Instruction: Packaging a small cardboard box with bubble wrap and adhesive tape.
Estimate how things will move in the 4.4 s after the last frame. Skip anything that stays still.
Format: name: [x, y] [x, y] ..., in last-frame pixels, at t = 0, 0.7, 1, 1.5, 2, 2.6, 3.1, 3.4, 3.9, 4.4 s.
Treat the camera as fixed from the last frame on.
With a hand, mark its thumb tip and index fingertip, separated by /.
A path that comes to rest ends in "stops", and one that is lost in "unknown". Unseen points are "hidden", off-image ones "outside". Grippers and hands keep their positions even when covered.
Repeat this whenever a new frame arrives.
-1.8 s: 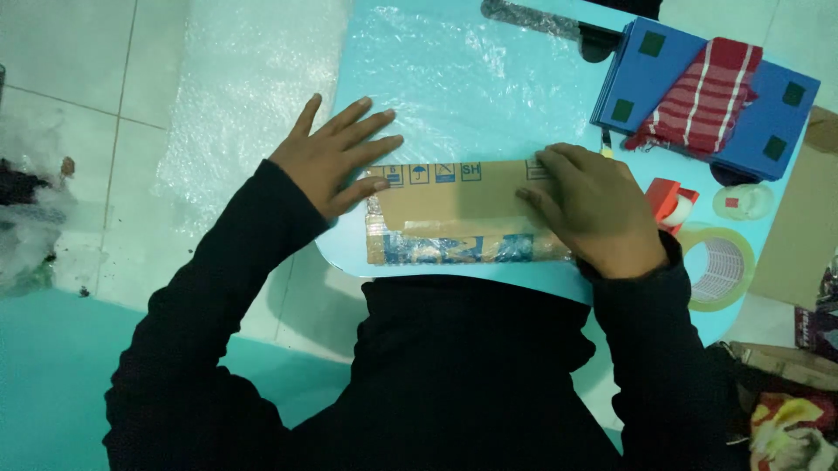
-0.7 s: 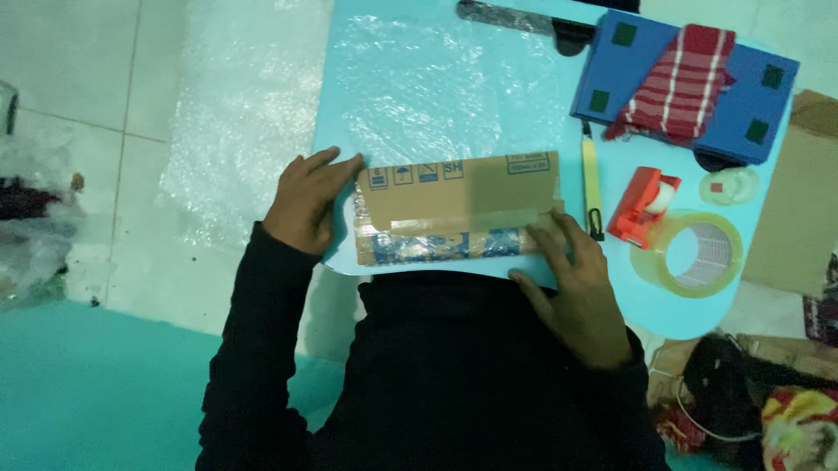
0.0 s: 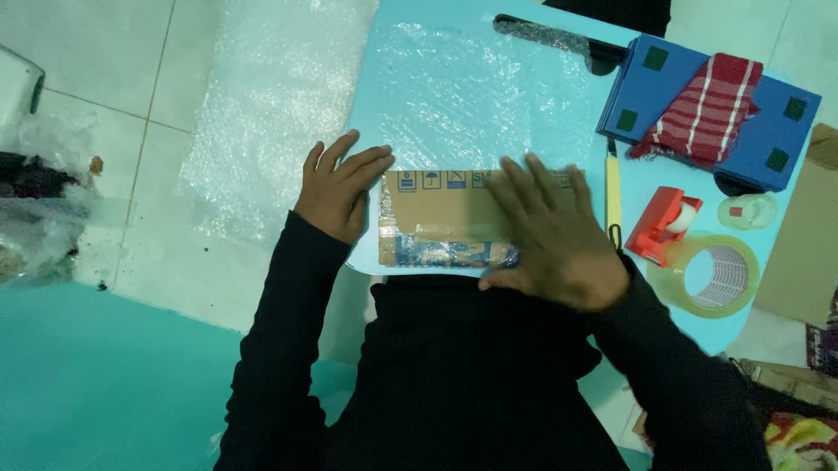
flat brown cardboard box with blue print: [479, 218] [484, 217] [482, 218] [481, 251] [485, 251] [491, 234] [498, 160] [488, 154] [477, 180] [479, 188]
small clear bubble wrap sheet: [484, 133] [487, 135] [485, 135] [476, 168] [479, 166] [488, 150] [477, 135] [481, 146] [477, 172] [478, 179]
left hand: [356, 188]/[390, 158] [355, 190]/[388, 156] [353, 190]/[387, 157] [406, 201]/[422, 168] [430, 170]/[437, 123] [446, 101]/[438, 75] [457, 79]/[450, 71] [454, 97]/[449, 86] [449, 127]/[447, 116] [444, 132]/[453, 125]
right hand: [480, 287]/[495, 177] [472, 278]/[481, 183] [475, 281]/[472, 182] [481, 313]/[468, 214] [477, 297]/[477, 267] [511, 279]/[496, 243] [506, 149]/[487, 119] [493, 124]/[473, 109] [495, 134]/[483, 87] [491, 133]/[494, 115]

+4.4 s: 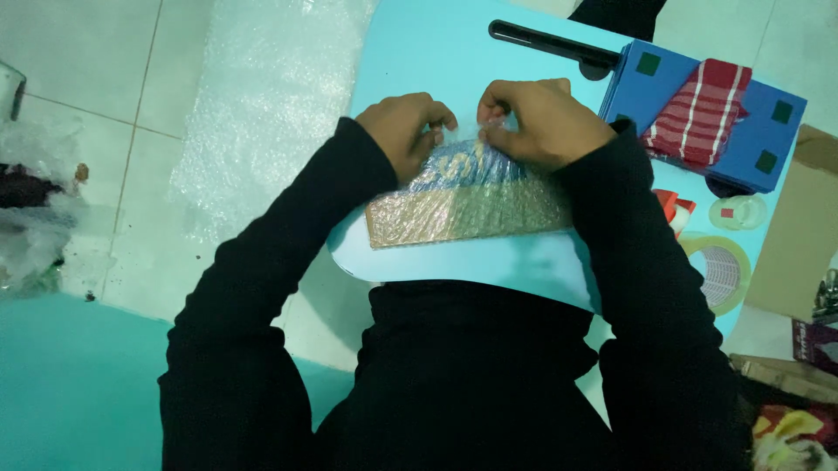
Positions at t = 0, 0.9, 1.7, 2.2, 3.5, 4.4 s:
flat brown cardboard box with blue print: [471, 192] [469, 193] [476, 198] [486, 202] [496, 164] [465, 134]
small clear bubble wrap sheet: [471, 183] [469, 189] [476, 198] [486, 202] [496, 164] [465, 134]
left hand: [437, 137]/[447, 130] [451, 167]/[449, 140] [429, 204]/[436, 164] [443, 235]/[420, 177] [479, 217]/[483, 159] [453, 235]/[437, 171]
right hand: [483, 138]/[487, 121] [497, 165]/[493, 150] [475, 208]/[480, 161] [491, 259]/[531, 210] [516, 230]/[551, 176] [555, 193]/[569, 158]

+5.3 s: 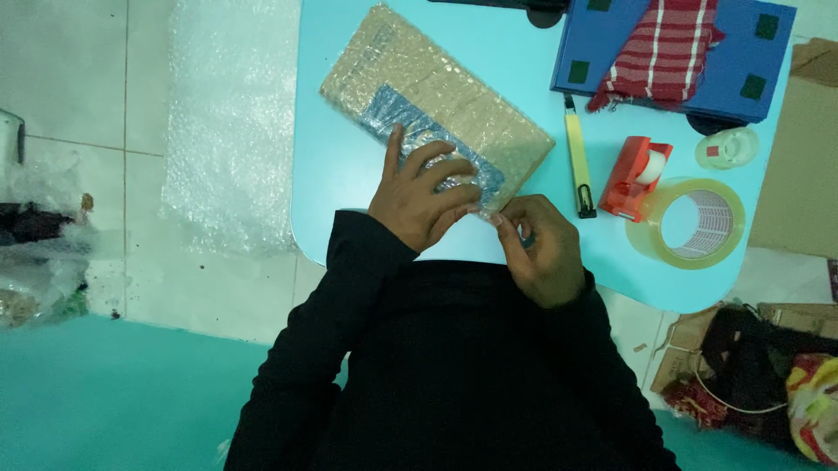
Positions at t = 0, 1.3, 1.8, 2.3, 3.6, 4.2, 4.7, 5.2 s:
flat brown cardboard box with blue print: [436, 111] [442, 131] [450, 162] [459, 176] [426, 173] [427, 164] [410, 166] [433, 161]
small clear bubble wrap sheet: [436, 111] [442, 131] [450, 162] [459, 176] [426, 171] [427, 164] [410, 166] [433, 161]
left hand: [472, 212]/[471, 202] [355, 165]/[317, 112] [352, 200]/[350, 157] [444, 217]/[438, 153] [356, 136]/[348, 114] [398, 159]/[385, 108] [337, 139]/[330, 114] [416, 159]/[398, 104]
right hand: [499, 220]/[504, 215] [408, 212]/[397, 158] [443, 224]/[425, 180] [467, 196]/[450, 158] [483, 94]/[498, 75] [450, 130]/[460, 89] [471, 114]/[480, 99] [448, 141]/[472, 89]

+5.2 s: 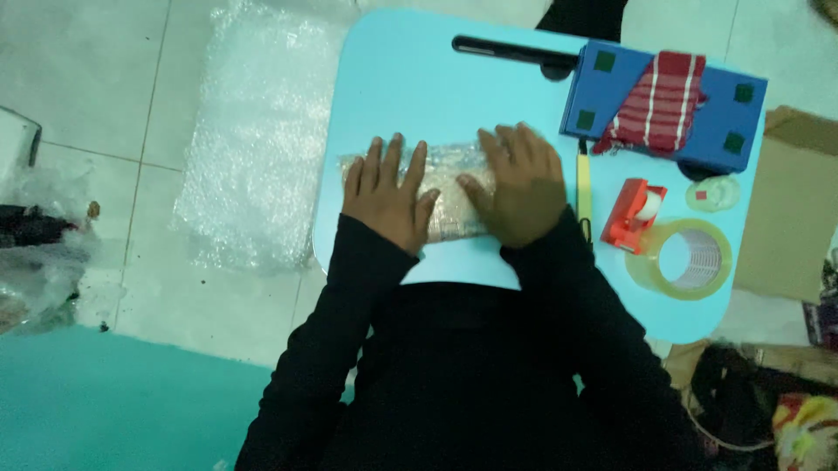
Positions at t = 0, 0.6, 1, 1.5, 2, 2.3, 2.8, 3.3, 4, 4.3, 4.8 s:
flat brown cardboard box with blue print: [448, 194] [439, 196] [434, 181] [460, 171] [466, 177] [470, 169] [482, 155] [483, 157] [475, 158] [482, 154] [472, 153]
small clear bubble wrap sheet: [448, 194] [439, 196] [434, 181] [460, 171] [466, 177] [470, 169] [482, 155] [483, 157] [475, 158] [482, 154] [472, 153]
left hand: [433, 190]/[419, 141] [374, 183]/[359, 147] [368, 200]/[339, 171] [403, 223]/[388, 196] [419, 231]/[404, 198] [409, 227]/[407, 207] [413, 220]/[424, 204] [426, 231]/[434, 229] [446, 245]/[444, 208] [441, 231]/[456, 216] [447, 240]/[460, 222]
right hand: [463, 176]/[487, 133] [497, 154]/[512, 122] [491, 250]/[520, 198] [504, 241]/[533, 189] [503, 230]/[516, 192] [513, 214]/[526, 186] [531, 202]/[535, 181] [527, 202]/[534, 183] [510, 215]/[527, 184] [514, 216]/[528, 179] [509, 211]/[520, 167]

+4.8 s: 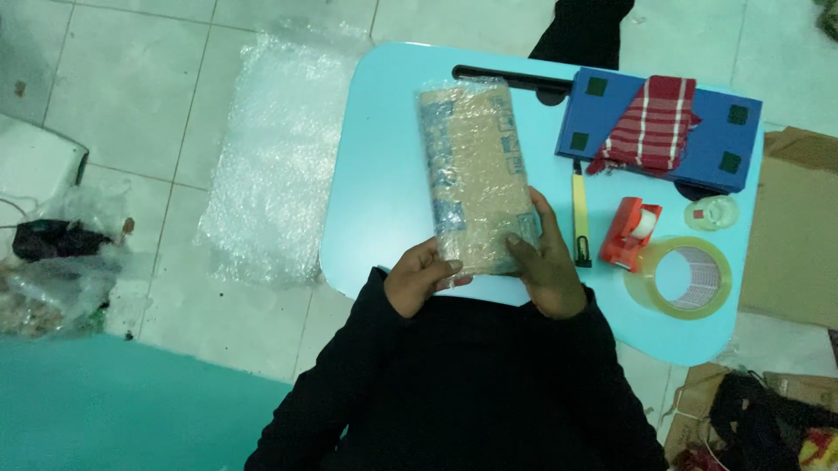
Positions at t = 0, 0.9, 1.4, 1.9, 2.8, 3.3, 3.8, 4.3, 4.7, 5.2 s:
flat brown cardboard box with blue print: [477, 178] [468, 190] [471, 189] [461, 173] stops
small clear bubble wrap sheet: [477, 178] [468, 190] [471, 189] [461, 173] stops
left hand: [454, 261]/[467, 244] [432, 262]/[434, 252] [472, 271]/[466, 207] [406, 166]/[382, 114] [407, 93]/[393, 58] [437, 200]/[407, 147] [440, 232]/[425, 180] [441, 260]/[444, 210] [377, 189]/[373, 163] [415, 226]/[409, 184]
right hand: [512, 233]/[524, 191] [504, 243]/[520, 214] [493, 257]/[512, 219] [504, 267]/[521, 222] [521, 244]/[523, 223] [520, 240]/[520, 224] [506, 251]/[499, 230] [510, 261]/[493, 236] [604, 278]/[596, 264] [551, 260]/[568, 238]

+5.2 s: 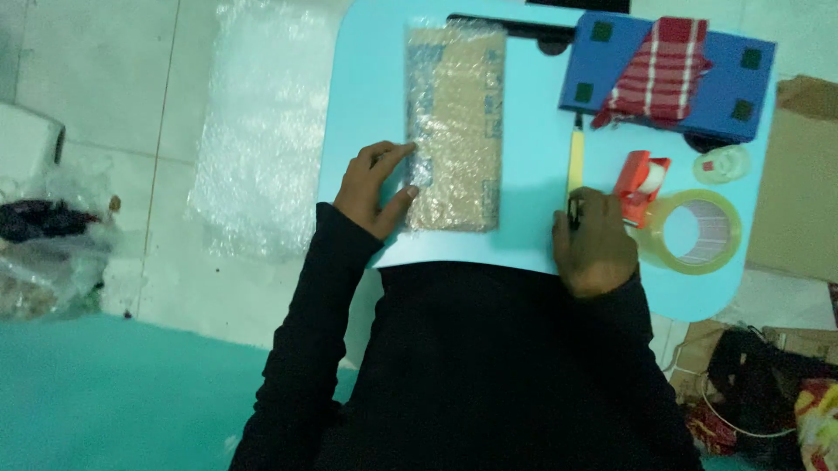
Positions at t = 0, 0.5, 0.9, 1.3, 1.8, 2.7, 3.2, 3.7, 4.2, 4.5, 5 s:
yellow utility knife: [576, 169] [561, 200] [546, 232] [503, 242] [471, 251] [470, 247] [469, 244] [469, 242] [466, 244] [468, 241] [475, 243]
left hand: [410, 189]/[403, 143] [404, 237]/[391, 168] [405, 243]/[406, 227] [411, 246]/[406, 237] [415, 246]/[414, 241] [413, 251]/[416, 244] stops
right hand: [555, 222]/[573, 198] [571, 235]/[579, 209] [574, 243]/[563, 241] [521, 249]/[521, 246] [485, 262]/[487, 249] [478, 262]/[482, 247] [476, 262]/[478, 243] [477, 259]/[485, 244] [472, 261]/[482, 249] [475, 261]/[485, 247] [482, 258]/[490, 248]

